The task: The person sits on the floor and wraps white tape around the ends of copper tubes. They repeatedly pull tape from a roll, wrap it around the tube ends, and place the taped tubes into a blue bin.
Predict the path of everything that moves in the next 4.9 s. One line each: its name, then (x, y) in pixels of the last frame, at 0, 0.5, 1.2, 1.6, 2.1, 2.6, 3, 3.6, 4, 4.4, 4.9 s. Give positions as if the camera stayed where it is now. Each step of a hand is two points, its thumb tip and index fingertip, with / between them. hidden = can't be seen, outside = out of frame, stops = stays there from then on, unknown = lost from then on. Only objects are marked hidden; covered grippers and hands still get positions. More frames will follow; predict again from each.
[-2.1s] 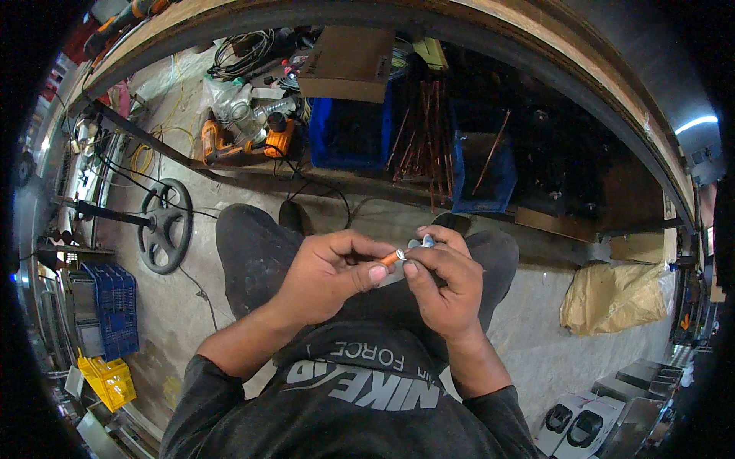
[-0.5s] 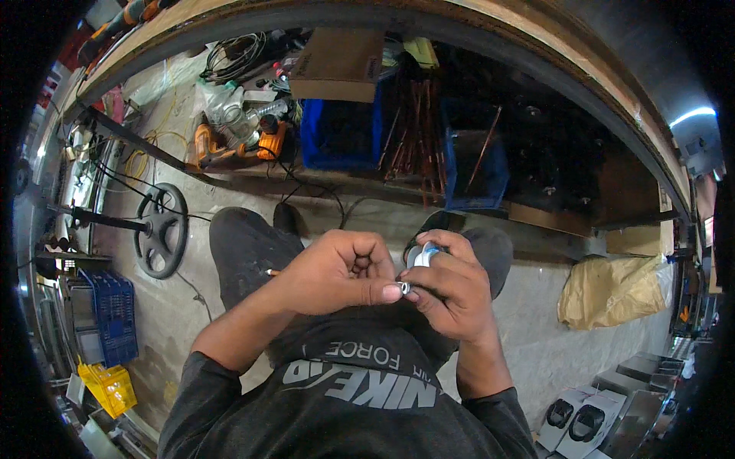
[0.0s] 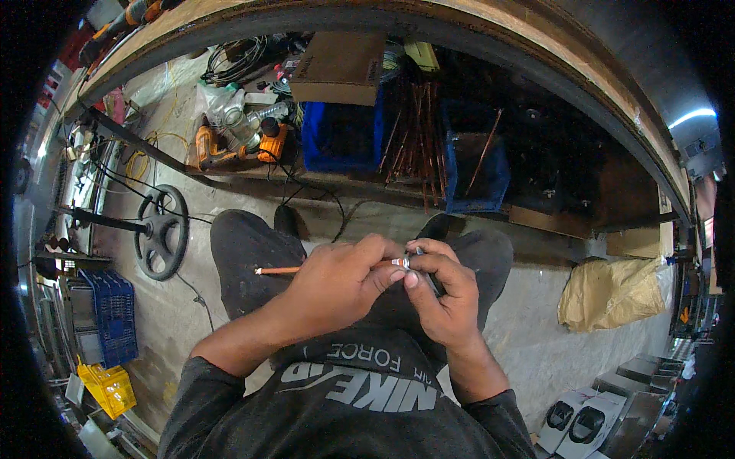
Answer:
copper tube: (331, 267) (308, 257) (309, 256) (352, 281) (326, 278) (320, 265) (319, 263) (317, 270) (331, 280) (326, 276) (321, 259)
left hand: (398, 273)/(393, 259) (393, 256)/(394, 241) (396, 267)/(402, 245) (388, 291)/(384, 283) (389, 291)/(375, 279) (391, 289)/(378, 278) (383, 302)/(369, 281) (378, 313)/(369, 294) (393, 294)/(387, 286) (395, 292)/(384, 278) (392, 287)/(390, 266)
right hand: (405, 277)/(406, 265) (392, 261)/(399, 243) (396, 261)/(400, 266) (403, 290)/(403, 276) (402, 285)/(406, 267) (401, 289)/(408, 274) (391, 301)/(395, 280) (400, 298)/(389, 275) (404, 294)/(398, 276) (403, 289)/(398, 267) (403, 283)/(400, 262)

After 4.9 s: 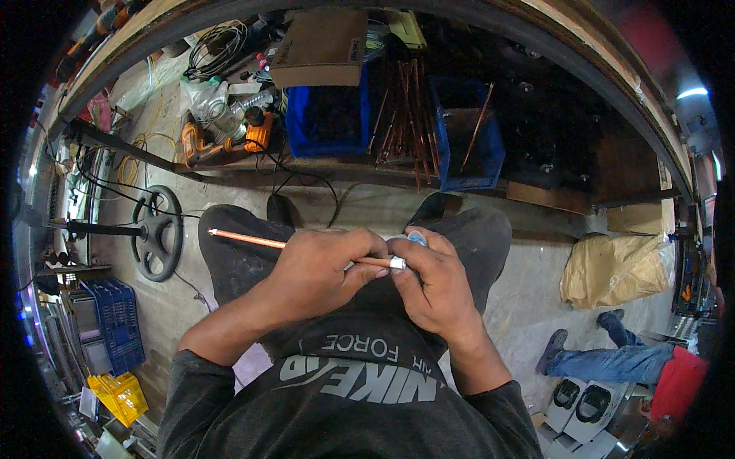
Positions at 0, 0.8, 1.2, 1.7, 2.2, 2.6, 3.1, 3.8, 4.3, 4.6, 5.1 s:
copper tube: (305, 249) (312, 254) (322, 267) (318, 252) (333, 261) (329, 256) (331, 261) (332, 257) (349, 272) (331, 266) (332, 255)
roll of white tape: (415, 242) (418, 268) (421, 252) (427, 257) (431, 264) (431, 262) (433, 254) (419, 289) stops
left hand: (382, 274)/(378, 252) (377, 271)/(374, 246) (380, 285)/(372, 278) (377, 280)/(371, 265) (381, 288)/(375, 274) (379, 287)/(364, 265) (377, 281)/(363, 259) (382, 266)/(365, 244) (383, 276)/(377, 264) (382, 277)/(377, 256) (387, 265)/(381, 253)
right hand: (394, 269)/(389, 247) (388, 274)/(389, 259) (393, 283)/(396, 265) (394, 291)/(397, 271) (406, 295)/(407, 273) (400, 291)/(400, 267) (410, 277)/(406, 266) (411, 272)/(405, 269) (411, 272)/(406, 266) (409, 270)/(403, 262) (407, 267)/(402, 256)

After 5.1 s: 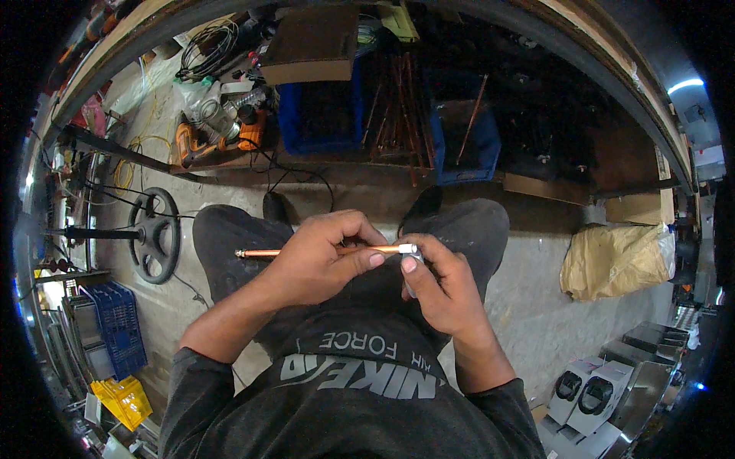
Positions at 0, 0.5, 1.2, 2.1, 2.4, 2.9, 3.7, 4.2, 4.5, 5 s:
copper tube: (326, 251) (324, 239) (323, 253) (319, 241) (325, 230) (314, 197) (350, 179) (358, 171) (376, 156) (366, 150)
roll of white tape: (412, 282) (414, 279) (414, 268) (407, 234) (414, 230) (421, 218) outside outside outside outside
left hand: (381, 259)/(375, 248) (378, 252)/(368, 234) (386, 255)/(382, 243) (393, 230)/(401, 212) (394, 222)/(396, 210) (390, 182)/(389, 170) (343, 118)/(346, 100) (337, 112)/(337, 99) (327, 95)/(334, 86) (326, 96)/(330, 89)
right hand: (403, 262)/(398, 250) (403, 264)/(399, 250) (403, 273)/(396, 255) (399, 238)/(399, 231) (402, 227)/(403, 227) (404, 235)/(404, 230) outside outside (414, 167)/(432, 148) (399, 225)/(401, 205)

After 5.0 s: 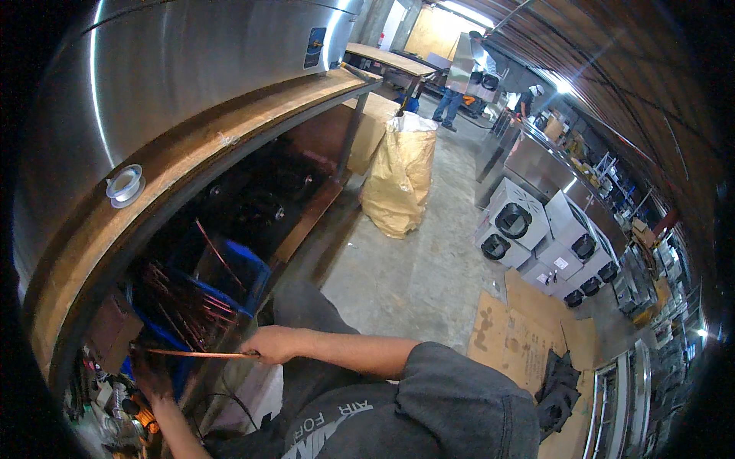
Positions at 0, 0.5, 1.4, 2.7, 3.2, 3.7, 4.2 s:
copper tube: (197, 353) (202, 346) (285, 344) (309, 361) (215, 172) (219, 125) (223, 122)
small brass fitting: hidden hidden hidden hidden (160, 241) (168, 158) (165, 159)
left hand: (147, 348)/(143, 341) (159, 349)/(161, 343) (257, 378)/(244, 362) (275, 413)/(262, 403) (207, 378)/(197, 373) (208, 388)/(197, 384) (200, 372)/(192, 365)
right hand: (260, 365)/(247, 355) (202, 356)/(193, 341) (257, 363)/(269, 356) (313, 366)/(322, 359) (247, 167)/(233, 169) (252, 119)/(252, 104) (226, 311)/(225, 303)

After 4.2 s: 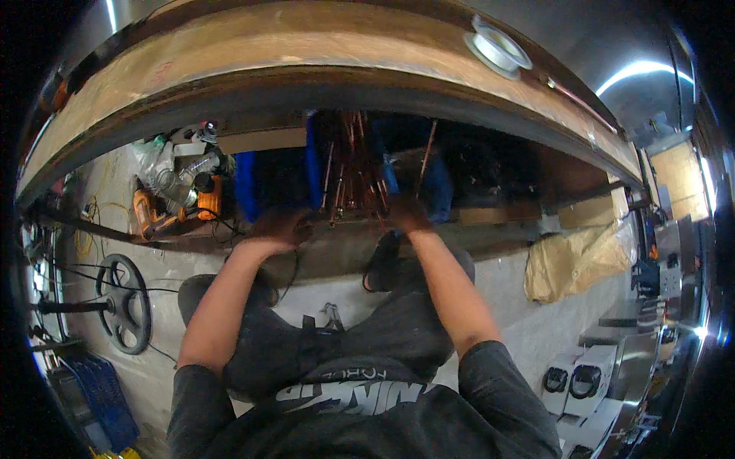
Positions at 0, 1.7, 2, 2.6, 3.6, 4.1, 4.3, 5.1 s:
roll of white tape: (498, 48) (490, 65) (392, 284) (389, 275) (369, 267) (365, 267) (363, 271) (377, 241)
copper tube: hidden (319, 279) (326, 298) (335, 314) (299, 286) (303, 283) (304, 280) (322, 301)
left hand: (311, 234)/(309, 219) (349, 214)/(359, 214) (356, 271)/(372, 259) (368, 305)/(378, 262) (360, 267)/(359, 256) (352, 261)/(349, 261) (354, 256)/(354, 253) (357, 267)/(362, 248)
right hand: (380, 208)/(385, 201) (482, 74)/(498, 53) (408, 303)/(413, 291) (391, 296)/(399, 281) (373, 277)/(373, 242) (359, 285)/(373, 243) (357, 287)/(368, 245) (377, 261)/(374, 251)

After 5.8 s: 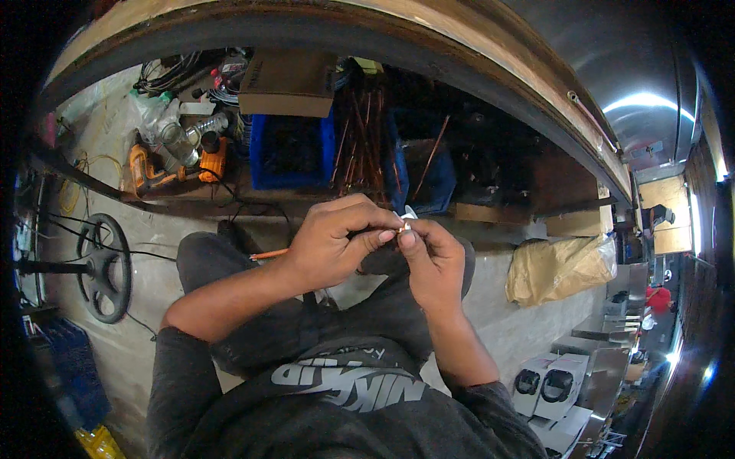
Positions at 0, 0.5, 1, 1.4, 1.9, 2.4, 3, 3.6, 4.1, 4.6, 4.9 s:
roll of white tape: (409, 218) (424, 264) (423, 231) (408, 230) (399, 228) (432, 255) (426, 245) (426, 247) (421, 258) (433, 273) (433, 284)
copper tube: (327, 242) (376, 307) (320, 257) (317, 254) (324, 269) (369, 305) (344, 291) (346, 298) (346, 300) (351, 296) (354, 304)
left hand: (391, 237)/(395, 223) (416, 298)/(412, 267) (395, 251)/(400, 234) (384, 240)/(374, 231) (381, 251)/(374, 238) (406, 290)/(398, 308) (402, 282)/(384, 274) (403, 290)/(390, 282) (405, 288)/(392, 276) (403, 279)/(391, 274) (396, 270)/(390, 277)
right hand: (400, 240)/(395, 228) (411, 303)/(407, 285) (406, 254)/(405, 238) (395, 249)/(391, 231) (387, 251)/(382, 238) (413, 301)/(411, 275) (415, 271)/(410, 253) (409, 282)/(407, 252) (409, 286)/(410, 260) (420, 295)/(422, 265) (425, 289)/(426, 268)

